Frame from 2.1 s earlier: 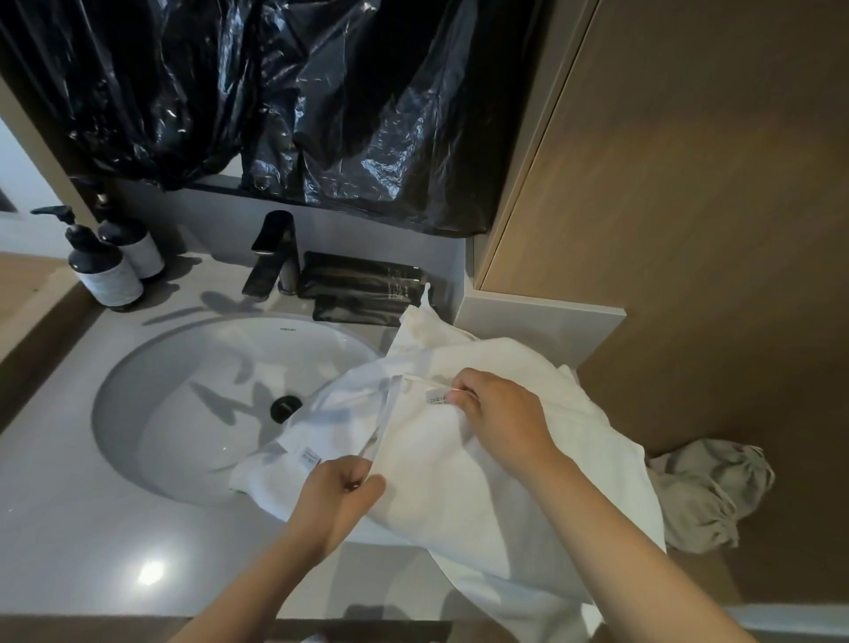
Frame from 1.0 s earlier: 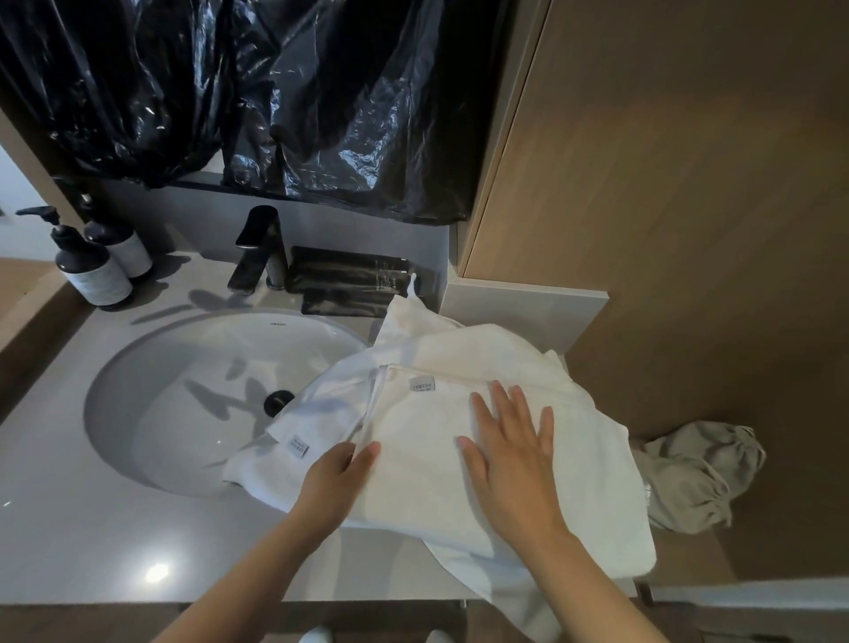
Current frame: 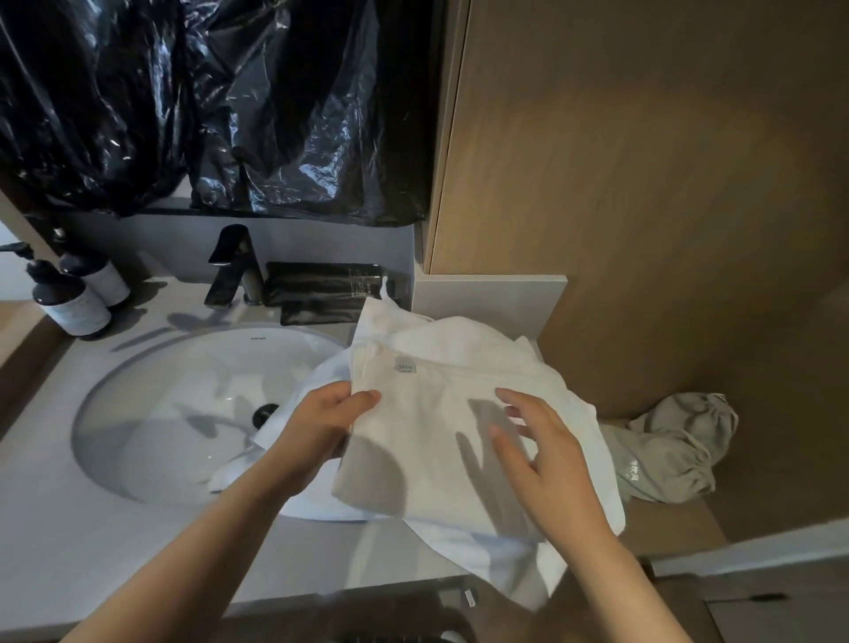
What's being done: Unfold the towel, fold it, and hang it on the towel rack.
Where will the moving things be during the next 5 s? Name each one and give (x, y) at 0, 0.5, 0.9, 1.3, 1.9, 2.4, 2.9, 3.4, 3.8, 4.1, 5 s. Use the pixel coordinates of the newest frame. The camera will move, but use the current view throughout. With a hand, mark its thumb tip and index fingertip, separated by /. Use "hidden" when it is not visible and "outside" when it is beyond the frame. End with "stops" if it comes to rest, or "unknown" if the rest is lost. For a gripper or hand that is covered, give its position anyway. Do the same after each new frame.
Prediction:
folded white hand towel: (444, 451) (499, 423) (525, 395) (519, 412) (536, 403) (628, 366) outside hidden hidden hidden hidden
left hand: (379, 393)/(381, 413) (473, 350)/(468, 370) (505, 346)/(503, 359) (470, 308)/(444, 293) (485, 299)/(487, 311) (532, 282)/(542, 287) outside unknown
right hand: (497, 426)/(493, 390) (503, 437)/(507, 395) (542, 406)/(543, 396) (591, 399)/(570, 379) (628, 383)/(606, 373) (780, 320)/(739, 308) unknown

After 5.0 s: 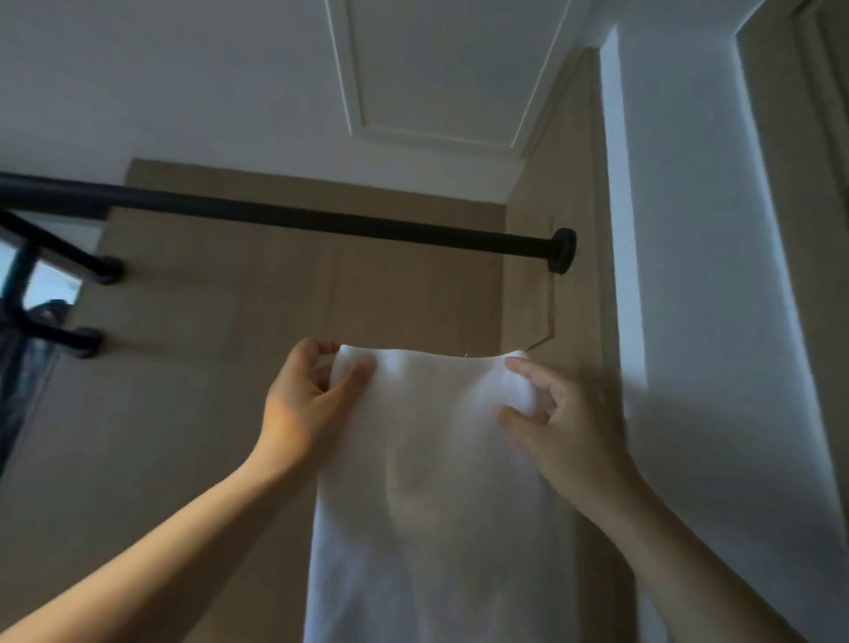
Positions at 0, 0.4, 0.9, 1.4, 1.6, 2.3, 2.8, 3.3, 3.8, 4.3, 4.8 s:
folded white hand towel: (438, 493) (425, 449) (414, 418) (434, 373) (458, 349) (454, 341) (455, 354) (450, 355) (446, 349) (441, 317) (449, 324)
left hand: (367, 356)/(347, 352) (359, 311)/(340, 305) (365, 321)/(346, 323) (379, 277)/(383, 259) (407, 247)/(407, 222) (406, 192)/(389, 231) (404, 230)/(380, 208) (410, 259)/(405, 275) (407, 228)/(377, 222) (412, 192)/(397, 194) (420, 222)/(382, 192)
right hand: (498, 405)/(502, 354) (471, 374)/(487, 313) (446, 338)/(482, 263) (461, 290)/(494, 222) (486, 258)/(521, 187) (499, 203)/(510, 239) (461, 218)/(483, 230) (506, 219)/(525, 199) (527, 243)/(527, 277) (533, 207)/(545, 215) (513, 249)/(556, 227)

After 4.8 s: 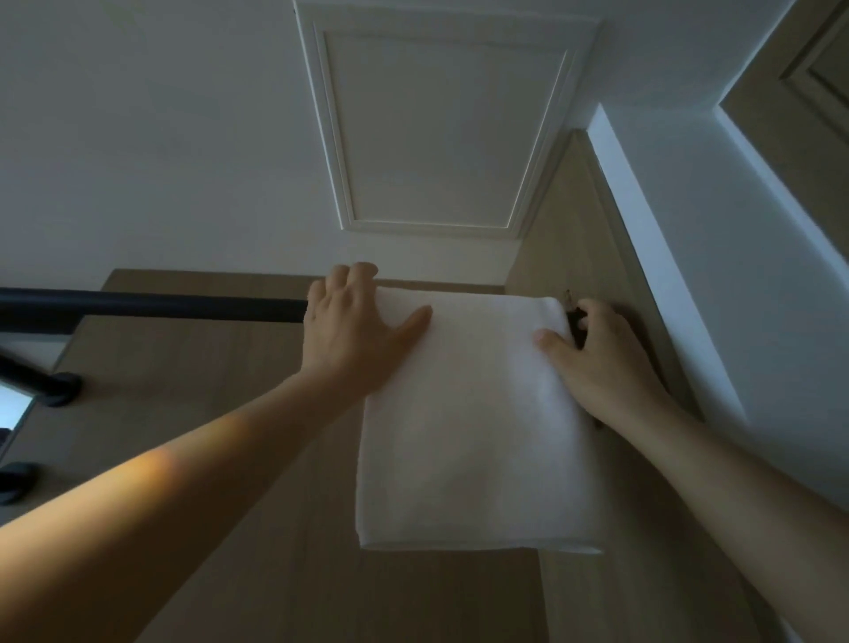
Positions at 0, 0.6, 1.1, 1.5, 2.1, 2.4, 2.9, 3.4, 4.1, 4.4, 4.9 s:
folded white hand towel: (471, 422) (470, 407) (467, 375) (465, 376) (458, 371) (460, 373) (454, 380) (454, 380) (449, 382) (433, 377) (440, 388)
left hand: (427, 301)/(379, 272) (420, 322)/(403, 340) (416, 296)/(392, 331) (416, 352)/(410, 374) (405, 376)/(408, 399) (397, 388)/(401, 414) (394, 387)/(399, 409) (392, 406)/(376, 407) (410, 417)/(403, 392) (410, 386)/(413, 382) (400, 358)/(385, 382)
right hand: (537, 324)/(580, 296) (551, 333)/(552, 364) (531, 292)/(546, 327) (530, 293)/(541, 322) (527, 373)/(521, 388) (533, 398)/(530, 418) (528, 425)/(525, 456) (524, 434)/(521, 447) (521, 384)/(531, 348) (455, 401)/(454, 351) (452, 299)/(456, 283)

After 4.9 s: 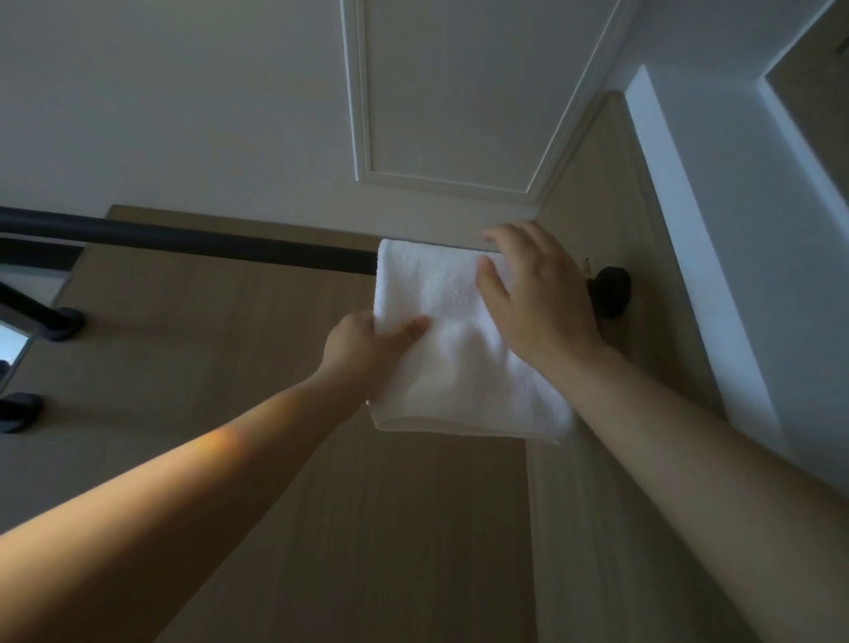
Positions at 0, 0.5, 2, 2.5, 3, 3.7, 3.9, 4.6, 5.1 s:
folded white hand towel: (464, 342) (466, 339) (526, 350) (522, 342) (517, 347) hidden hidden hidden hidden
left hand: (425, 311)/(407, 334) (440, 368)/(423, 344) (499, 380)/(479, 351) (501, 380)/(476, 365) (485, 454)/(472, 459) unknown
right hand: (484, 254)/(487, 239) (443, 233)/(469, 266) (519, 249)/(539, 285) (559, 398)/(573, 351) (584, 530)/(588, 480) unknown

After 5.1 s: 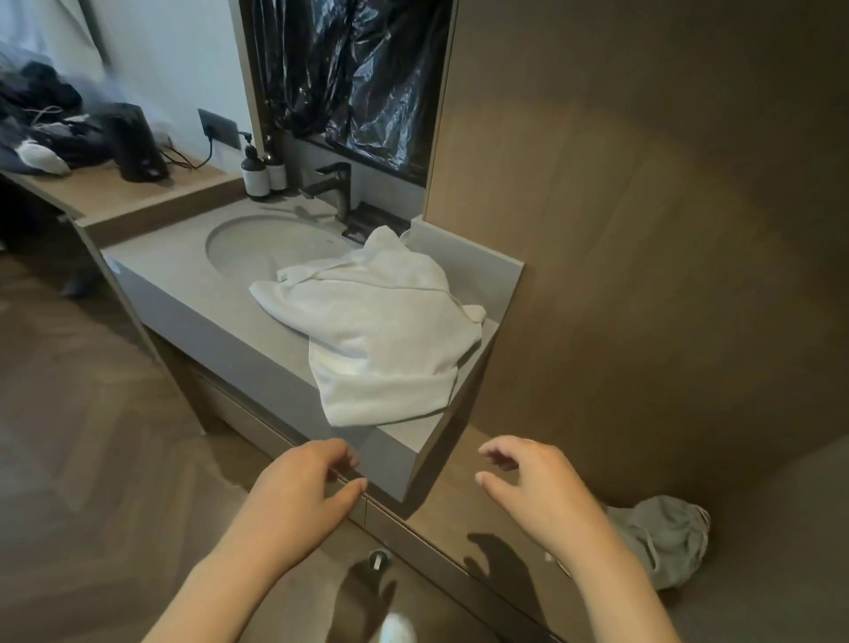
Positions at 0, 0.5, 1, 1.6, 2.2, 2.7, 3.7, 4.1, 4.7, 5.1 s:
white hand towel with loop: (383, 240) (383, 240) (383, 240) (383, 240) (383, 240) (383, 240) (383, 240) (383, 240) (389, 259) (385, 192)
large white towel: (378, 331) (378, 331) (378, 331) (378, 331) (378, 331) (361, 317) (341, 284) (326, 265) (311, 259) (315, 237)
left hand: (369, 478)/(365, 466) (346, 317)/(343, 313) (340, 271)/(341, 262) (339, 302)/(361, 273) (319, 327)/(337, 299) (364, 256)/(365, 244) (336, 278)/(346, 286) (320, 295)/(333, 297) (321, 276)/(320, 301) (350, 281)/(349, 288)
right hand: (476, 470)/(471, 442) (434, 316)/(434, 305) (420, 285)/(427, 276) (382, 327)/(425, 319) (362, 331)/(421, 315) (399, 271)/(430, 262) (376, 283)/(395, 290) (363, 265)/(374, 287) (418, 242)/(408, 253) (403, 123)/(391, 137)

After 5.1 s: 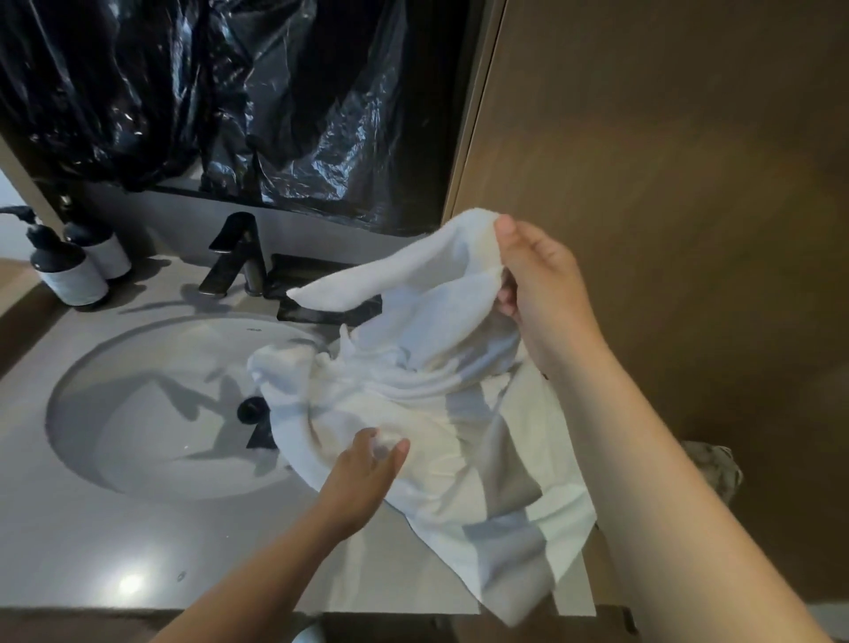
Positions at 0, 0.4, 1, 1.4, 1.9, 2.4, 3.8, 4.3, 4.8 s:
white hand towel with loop: (438, 305) (461, 345) (442, 378) (444, 381) (466, 390) (491, 311) (571, 125) (609, 89) (568, 118)
left hand: (404, 437)/(378, 427) (415, 433)/(397, 389) (378, 483)/(389, 434) (391, 433)/(382, 440) (423, 368)/(421, 363) (426, 182)/(423, 190) outside outside outside
right hand: (502, 216)/(474, 239) (555, 240)/(549, 283) (488, 379)/(540, 378) (503, 392)/(538, 375) (532, 367)/(542, 365) (623, 221)/(629, 248) (777, 26)/(771, 68) outside outside/(728, 30)

